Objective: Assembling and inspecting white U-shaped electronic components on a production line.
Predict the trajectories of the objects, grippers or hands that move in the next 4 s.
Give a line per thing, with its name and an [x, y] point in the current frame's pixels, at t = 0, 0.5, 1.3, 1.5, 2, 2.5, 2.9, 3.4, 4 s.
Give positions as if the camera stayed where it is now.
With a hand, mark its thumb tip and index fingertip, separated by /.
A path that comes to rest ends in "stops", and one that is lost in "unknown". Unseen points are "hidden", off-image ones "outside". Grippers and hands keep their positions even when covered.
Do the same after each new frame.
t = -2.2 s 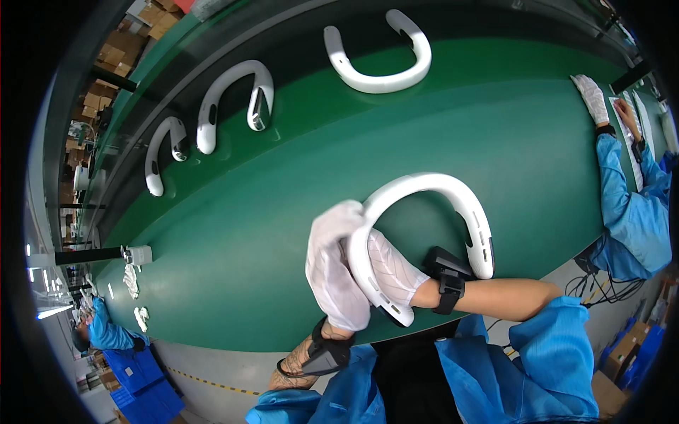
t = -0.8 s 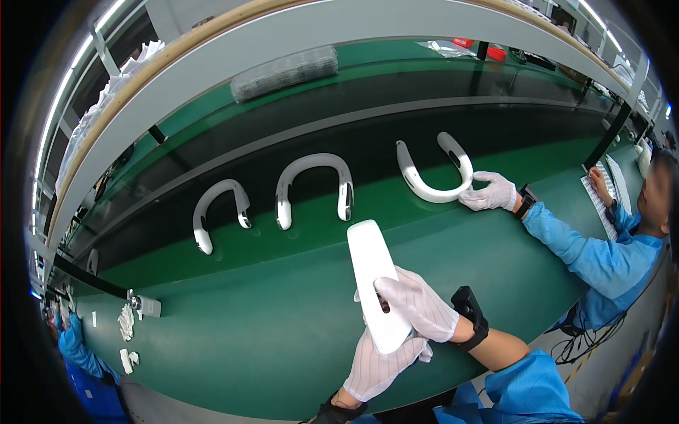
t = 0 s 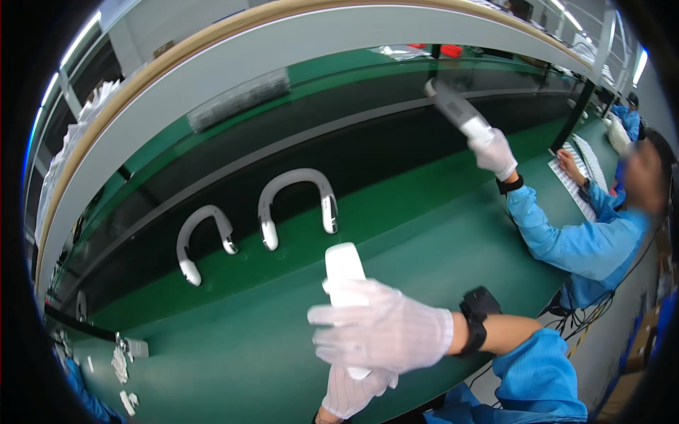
white U-shaped neck fan: [344, 265] [482, 185] [418, 172] [397, 171] [390, 143] [367, 150] stops
white U-shaped neck fan: [467, 119] [509, 127] [537, 135] [541, 136] [526, 124] [272, 289] [194, 342] [232, 347] [224, 344]
left hand: [392, 376]/[389, 358] [407, 289]/[410, 259] [370, 202]/[364, 197] [380, 212]/[372, 204] [414, 201]/[402, 205] [306, 365]/[289, 325] [205, 393]/[199, 373] [217, 374]/[214, 354] [213, 391]/[195, 360]
right hand: [353, 355]/[323, 346] [532, 151]/[528, 141] [562, 143]/[554, 139] [571, 131]/[566, 128] [543, 74]/[527, 80] [282, 247]/[263, 259] [312, 335]/[300, 323] [306, 358]/[294, 341] [281, 404]/[268, 370]

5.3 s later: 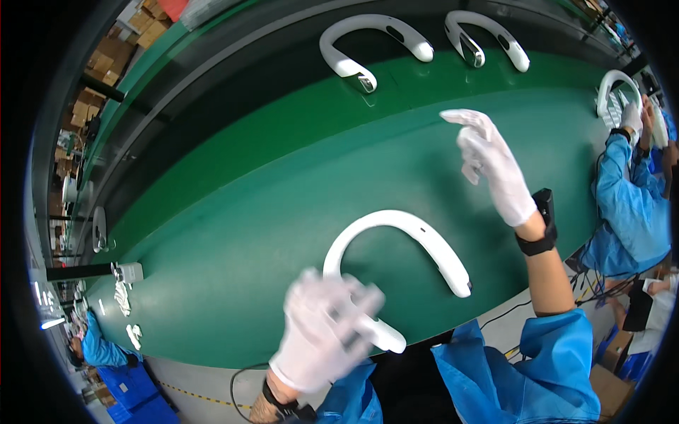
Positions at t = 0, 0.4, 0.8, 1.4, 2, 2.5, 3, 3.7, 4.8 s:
white U-shaped neck fan: [382, 217] [358, 198] [354, 182] [350, 191] [345, 188] [344, 172] [350, 171] [330, 191] [346, 173]
small white wiping cloth: [470, 170] [486, 179] [438, 188] [389, 200] [356, 199] [353, 209] [347, 259] [358, 272] hidden
left hand: [368, 327]/[381, 298] [392, 342]/[404, 333] [340, 306]/[351, 299] [319, 261]/[275, 248] [397, 290]/[374, 294] [402, 288]/[370, 284] [404, 301]/[393, 308] [371, 334]/[322, 340] [355, 285]/[315, 262]
right hand: [460, 142]/[443, 123] [483, 179]/[470, 162] [437, 188]/[426, 184] [394, 200]/[395, 186] [362, 216]/[361, 206] [365, 216]/[362, 211] [357, 257]/[357, 246] [374, 264]/[359, 256] [346, 239]/[346, 235]

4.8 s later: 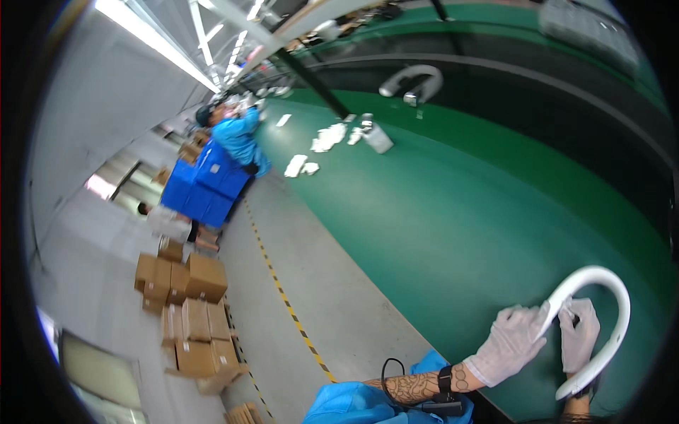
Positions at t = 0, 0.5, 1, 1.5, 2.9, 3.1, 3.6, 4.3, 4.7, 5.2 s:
white U-shaped neck fan: [599, 275] [601, 247] [584, 226] [577, 229] [585, 230] [576, 218] [590, 225] [596, 232] [588, 225] [510, 181]
left hand: [538, 343]/[544, 306] [533, 310]/[534, 280] [525, 293]/[532, 277] [580, 296]/[580, 282] [578, 294]/[571, 276] [570, 278]/[566, 267] [569, 295]/[544, 261] [562, 312]/[558, 275] [563, 299]/[564, 269] [477, 226]/[472, 202]
right hand: [564, 312]/[569, 310] [562, 277]/[562, 269] [547, 291]/[551, 281] [554, 296]/[548, 285] [528, 306]/[531, 275] [525, 306]/[523, 284] [506, 287]/[513, 283] [525, 285]/[534, 296] [517, 307]/[518, 289] [501, 270]/[501, 266]

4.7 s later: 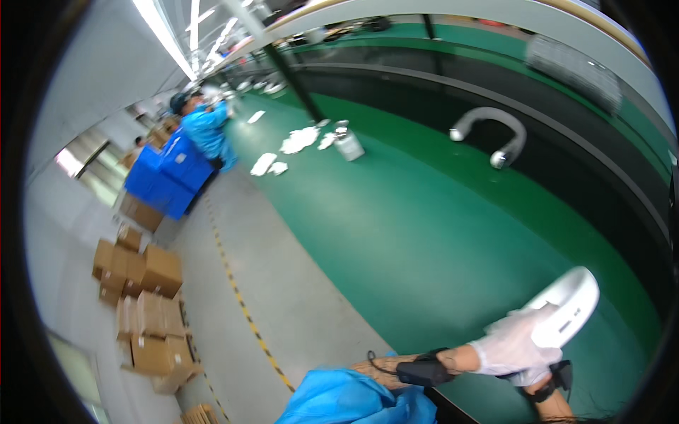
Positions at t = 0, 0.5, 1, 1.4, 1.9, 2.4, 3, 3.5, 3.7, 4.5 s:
white U-shaped neck fan: [580, 278] [504, 225] [486, 222] [482, 231] [472, 224] [471, 227] [471, 229] [461, 246] [466, 252] [428, 249]
small white wiping cloth: hidden [471, 318] [490, 281] [475, 303] [488, 230] [486, 269] [502, 223] [456, 247] [410, 266] [442, 209]
left hand: [549, 350]/[551, 318] [467, 276]/[459, 243] [443, 264]/[431, 223] [431, 261]/[430, 224] [422, 250]/[427, 216] [427, 246]/[430, 218] [441, 279]/[438, 248] [421, 281]/[413, 253] [428, 286]/[419, 255] [410, 271]/[404, 245]
right hand: [496, 349]/[497, 330] [484, 315]/[484, 312] [495, 289]/[492, 276] [474, 309]/[478, 295] [483, 238]/[490, 235] [480, 273]/[491, 267] [486, 234]/[497, 226] [452, 255]/[460, 248] [424, 287]/[421, 276] [427, 231]/[432, 224]

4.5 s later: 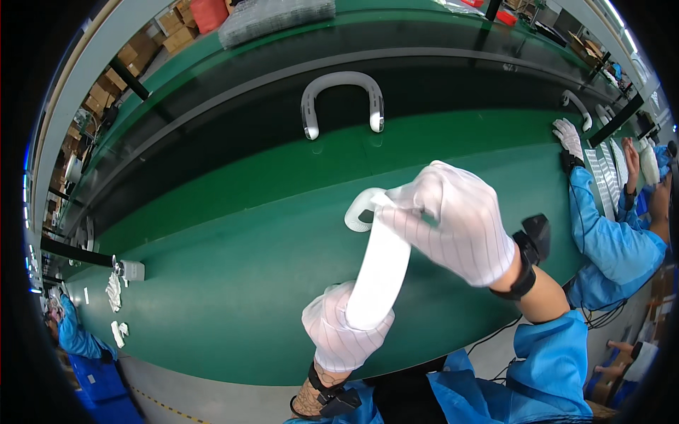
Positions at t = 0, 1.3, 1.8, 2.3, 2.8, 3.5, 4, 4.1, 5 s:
white U-shaped neck fan: [384, 260] [307, 258] [395, 337] [385, 337] [388, 333] [393, 330] [379, 353] [374, 354] [370, 341]
small white wiping cloth: [382, 201] [315, 288] [423, 233] [402, 319] [329, 244] [315, 239] [369, 290] [378, 300] hidden
left hand: [386, 300]/[359, 283] [316, 318]/[281, 304] [345, 360]/[344, 355] [374, 365]/[372, 336] [368, 345]/[369, 325] [374, 350]/[373, 327] [361, 358]/[369, 342] [359, 358]/[367, 339] [361, 357]/[365, 332]
right hand: [385, 244]/[389, 231] [317, 276]/[321, 272] [426, 242]/[422, 236] [390, 326]/[405, 319] [332, 264]/[336, 252] [321, 255]/[321, 246] [367, 296]/[371, 289] [373, 301]/[378, 295] [310, 239]/[302, 249]

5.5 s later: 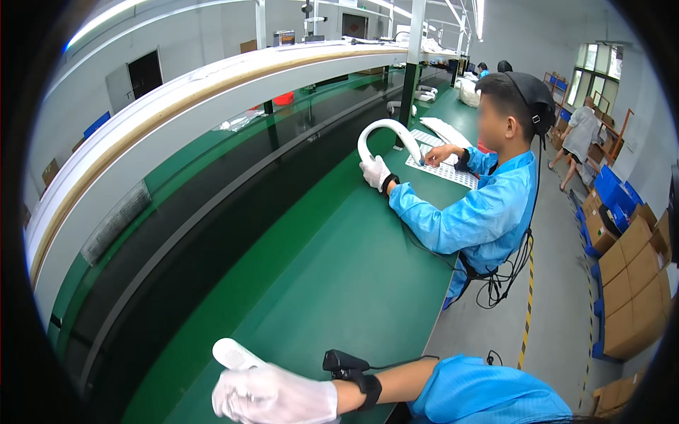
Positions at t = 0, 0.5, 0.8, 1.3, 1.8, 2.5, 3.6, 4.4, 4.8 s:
white U-shaped neck fan: [236, 355] [266, 375] [264, 369] [252, 353] [250, 348] [276, 383] [280, 391] [286, 381] [281, 414]
small white wiping cloth: hidden hidden hidden hidden hidden [240, 398] [248, 372] [269, 404] outside
left hand: [312, 416]/[295, 406] [300, 399]/[282, 386] [301, 398]/[282, 383] [309, 400]/[287, 383] [314, 401]/[289, 382] [324, 406]/[284, 397] [332, 406]/[267, 394] outside/[319, 423] outside
right hand: [231, 399]/[224, 406] outside [319, 422]/[302, 419] [243, 419]/[239, 418] [245, 422]/[234, 418] [235, 381]/[230, 398] [246, 370]/[235, 365] [279, 418]/[260, 409] outside

